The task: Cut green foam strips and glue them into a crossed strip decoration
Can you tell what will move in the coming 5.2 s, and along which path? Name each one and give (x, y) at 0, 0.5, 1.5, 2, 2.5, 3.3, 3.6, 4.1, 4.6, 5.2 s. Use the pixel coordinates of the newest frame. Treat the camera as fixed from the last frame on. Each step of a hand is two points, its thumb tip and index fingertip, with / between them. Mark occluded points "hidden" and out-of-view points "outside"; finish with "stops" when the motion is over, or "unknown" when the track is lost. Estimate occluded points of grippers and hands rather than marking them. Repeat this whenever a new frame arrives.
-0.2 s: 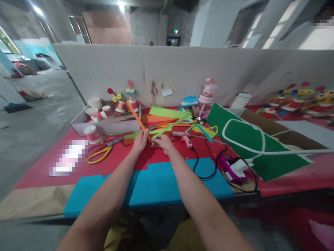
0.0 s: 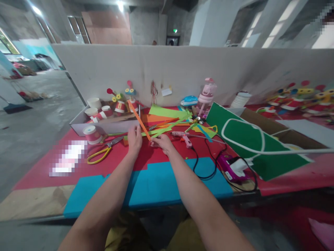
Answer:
joined orange and green foam strips: (148, 135) (148, 134) (159, 123) (151, 126) (151, 126) (149, 125) (150, 125) (156, 122) (151, 124) (150, 126)
cut white cardboard sheet: (117, 124) (117, 124) (114, 112) (144, 85) (169, 96) (167, 100) stops
left hand: (139, 126)/(140, 128) (130, 125)/(132, 121) (105, 110)/(106, 110) (142, 86)/(140, 84) (160, 91)/(161, 83) (158, 82)/(156, 81) (158, 87)/(159, 80) (155, 117)/(157, 120) (153, 132)/(153, 134) (153, 133)/(151, 135)
right hand: (149, 138)/(151, 140) (150, 138)/(152, 140) (158, 129)/(158, 130) (153, 133)/(151, 134) (154, 131)/(152, 133) (153, 130)/(151, 133) (153, 130)/(152, 133) (157, 129)/(157, 131) (154, 132)/(154, 133) (153, 132)/(153, 134)

